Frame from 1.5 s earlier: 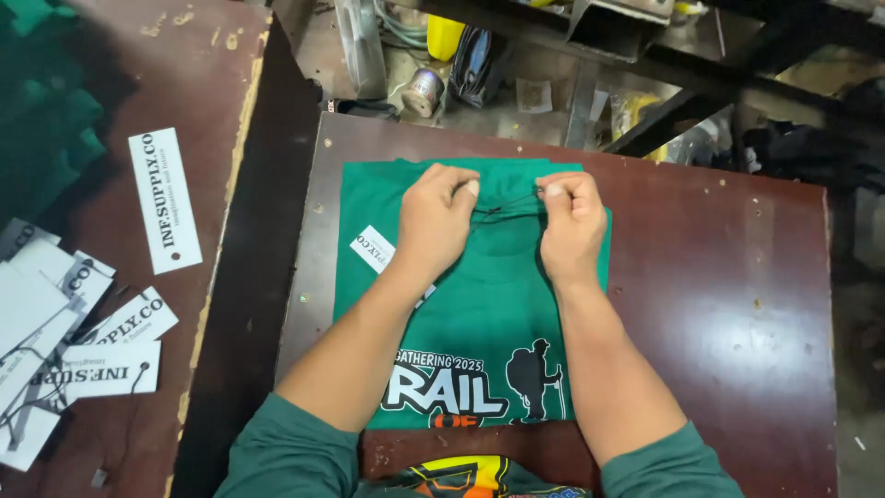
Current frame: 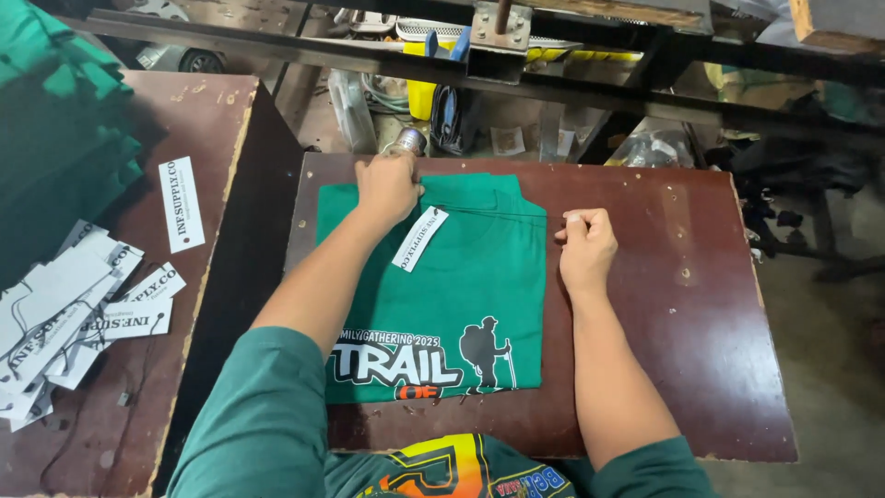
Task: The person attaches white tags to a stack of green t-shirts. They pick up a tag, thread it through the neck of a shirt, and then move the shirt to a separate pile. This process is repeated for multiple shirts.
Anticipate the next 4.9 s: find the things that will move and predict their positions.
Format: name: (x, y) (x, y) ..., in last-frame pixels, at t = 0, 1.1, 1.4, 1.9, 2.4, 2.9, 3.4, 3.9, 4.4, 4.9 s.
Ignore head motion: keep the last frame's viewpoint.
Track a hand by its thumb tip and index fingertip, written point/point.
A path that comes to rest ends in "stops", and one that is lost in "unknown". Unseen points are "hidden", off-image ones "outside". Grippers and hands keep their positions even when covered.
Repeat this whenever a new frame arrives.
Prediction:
folded green printed t-shirt: (431, 288) (420, 283) (416, 279) (410, 288) (463, 275) (533, 269) (437, 258) (566, 263) (602, 271) (590, 280)
white tag with black string: (419, 239) (407, 249) (407, 249) (400, 248) (444, 237) (521, 231) (423, 219) (544, 229) (582, 235) (571, 242)
left hand: (405, 181)/(410, 183) (442, 383)/(445, 359) (434, 341)/(426, 346) (419, 372)/(422, 371) (445, 358)/(458, 335) (479, 357)/(429, 289) (369, 359)/(297, 311) (373, 352)/(318, 313) (395, 278)/(353, 231) (370, 297)/(338, 265)
right hand: (577, 219)/(570, 221) (526, 348)/(524, 349) (520, 385)/(513, 389) (469, 292)/(465, 272) (537, 268)/(546, 235) (604, 269)/(610, 241) (505, 248)/(516, 220) (628, 265)/(636, 236) (665, 262)/(670, 244) (453, 259)/(443, 231)

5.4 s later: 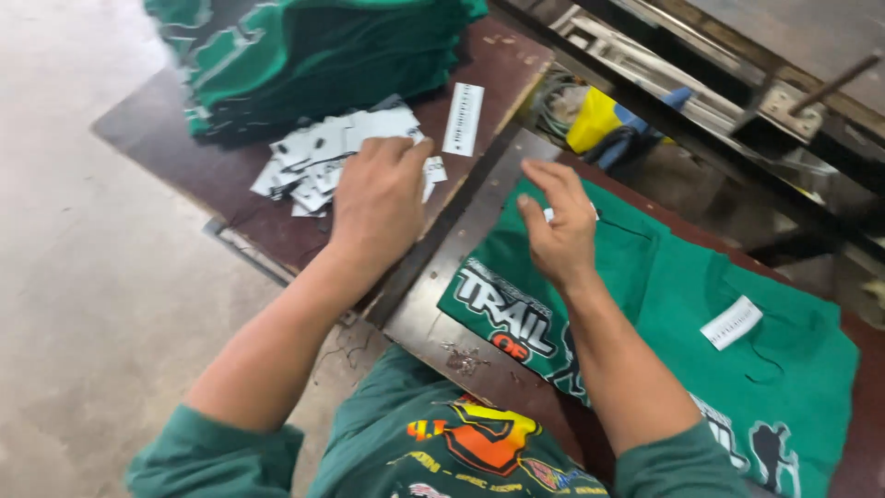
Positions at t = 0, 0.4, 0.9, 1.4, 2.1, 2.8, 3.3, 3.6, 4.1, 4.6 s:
folded green printed t-shirt: (553, 284) (553, 284) (553, 284) (553, 271) (546, 295) (797, 344) (770, 370) (781, 367) (766, 352) (766, 352)
left hand: (435, 175)/(427, 146) (520, 298)/(508, 241) (507, 256)/(490, 212) (498, 250)/(491, 257) (509, 252)/(527, 245) (678, 252)/(710, 263) (729, 285)/(732, 274) (702, 284)/(698, 266) (725, 324)/(723, 275) (612, 352)/(624, 305)
right hand: (523, 196)/(523, 168) (575, 238)/(585, 211) (573, 301)/(581, 269) (499, 376)/(521, 310) (583, 361)/(532, 342) (844, 473)/(781, 428) (734, 441)/(713, 409) (735, 441)/(714, 413) (722, 410)/(748, 379) (797, 350)/(817, 330)

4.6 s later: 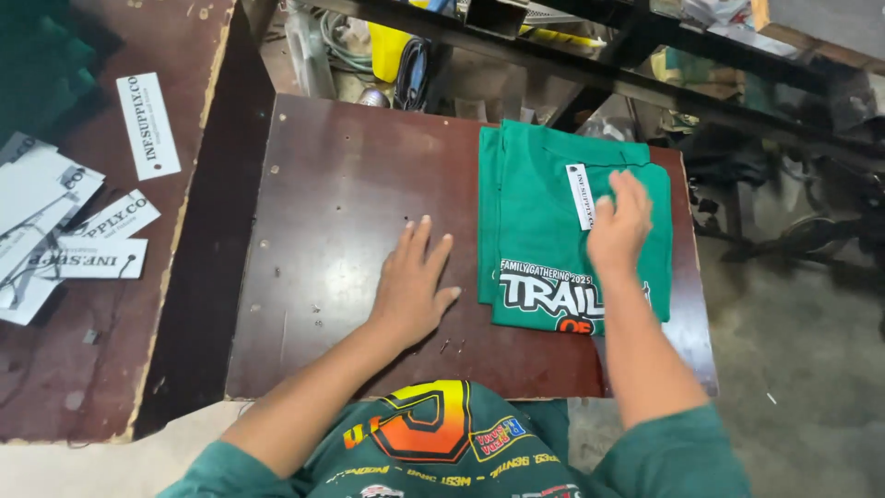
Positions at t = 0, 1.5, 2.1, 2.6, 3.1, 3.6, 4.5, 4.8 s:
stack of green printed t-shirts: hidden hidden hidden (431, 114) (391, 225) (387, 216) stops
left hand: (455, 289)/(447, 239) (37, 214)/outside (98, 411)/(34, 384) (285, 352)/(302, 325) (213, 293)/(243, 264) (386, 238)/(345, 183) outside outside
right hand: (605, 201)/(611, 178) (244, 207)/(237, 206) (307, 215)/(296, 183) (549, 226)/(511, 204) (486, 255)/(511, 217) (435, 215)/(470, 156) (192, 243)/(157, 203) (165, 226)/(140, 198)

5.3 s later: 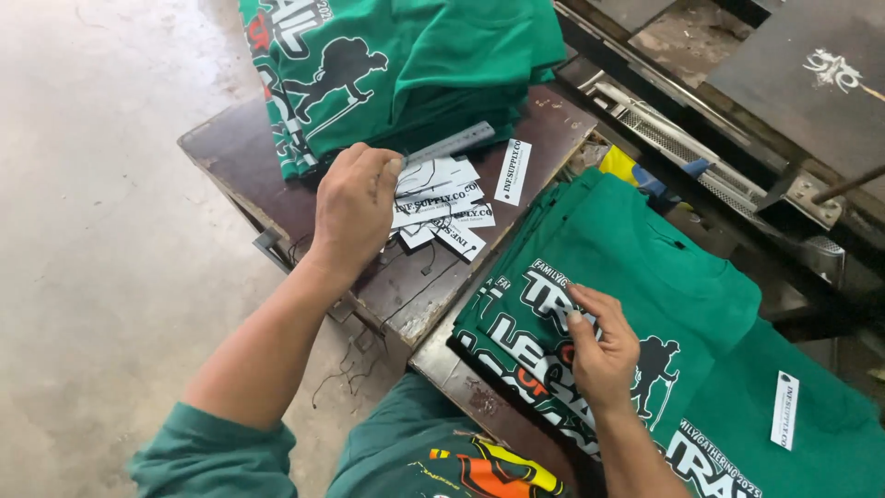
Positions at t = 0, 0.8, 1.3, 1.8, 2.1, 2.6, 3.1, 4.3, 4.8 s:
white tag with black string: (445, 147) (759, 218) (629, 293) (604, 312) stops
left hand: (395, 160)/(397, 159) (652, 231)/(636, 263) (604, 295)/(604, 313) (611, 291)/(601, 262) (702, 288)/(709, 275) (674, 236)/(674, 234) (664, 245)/(659, 245) (674, 246)/(673, 244) (670, 241)/(666, 242)
right hand: (572, 313)/(570, 292) (664, 399)/(684, 293) (654, 390)/(644, 389) (691, 319)/(686, 313) (720, 281)/(721, 279) (691, 246)/(695, 237) (698, 244)/(699, 229) (697, 244)/(689, 251) (700, 247)/(705, 238)

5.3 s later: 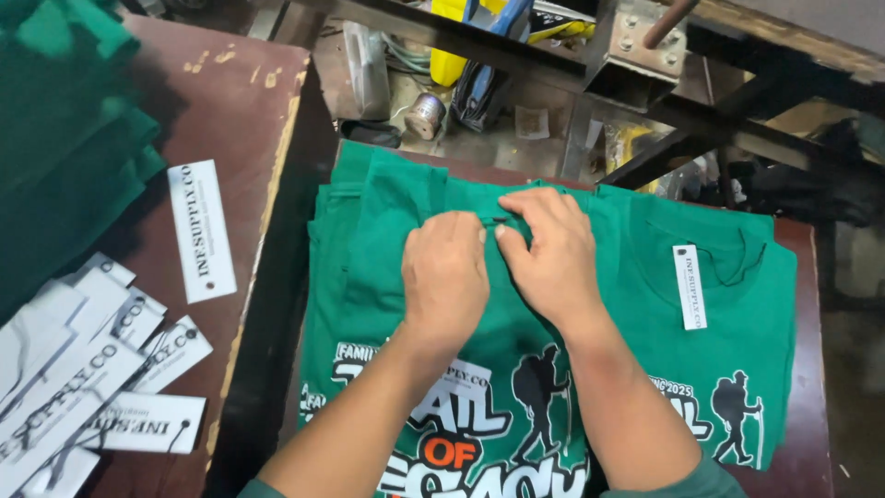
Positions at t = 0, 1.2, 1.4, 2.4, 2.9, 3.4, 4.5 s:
left hand: (479, 229)/(475, 246) (485, 216)/(481, 218) (491, 221)/(488, 224) (485, 217)/(478, 222) (482, 213)/(475, 218) (484, 214)/(474, 224) (484, 210)/(474, 225)
right hand: (501, 230)/(501, 207) (505, 221)/(504, 207) (497, 218)/(496, 215) (506, 218)/(506, 222) (509, 222)/(511, 217) (507, 226)/(512, 229) (502, 226)/(507, 231)

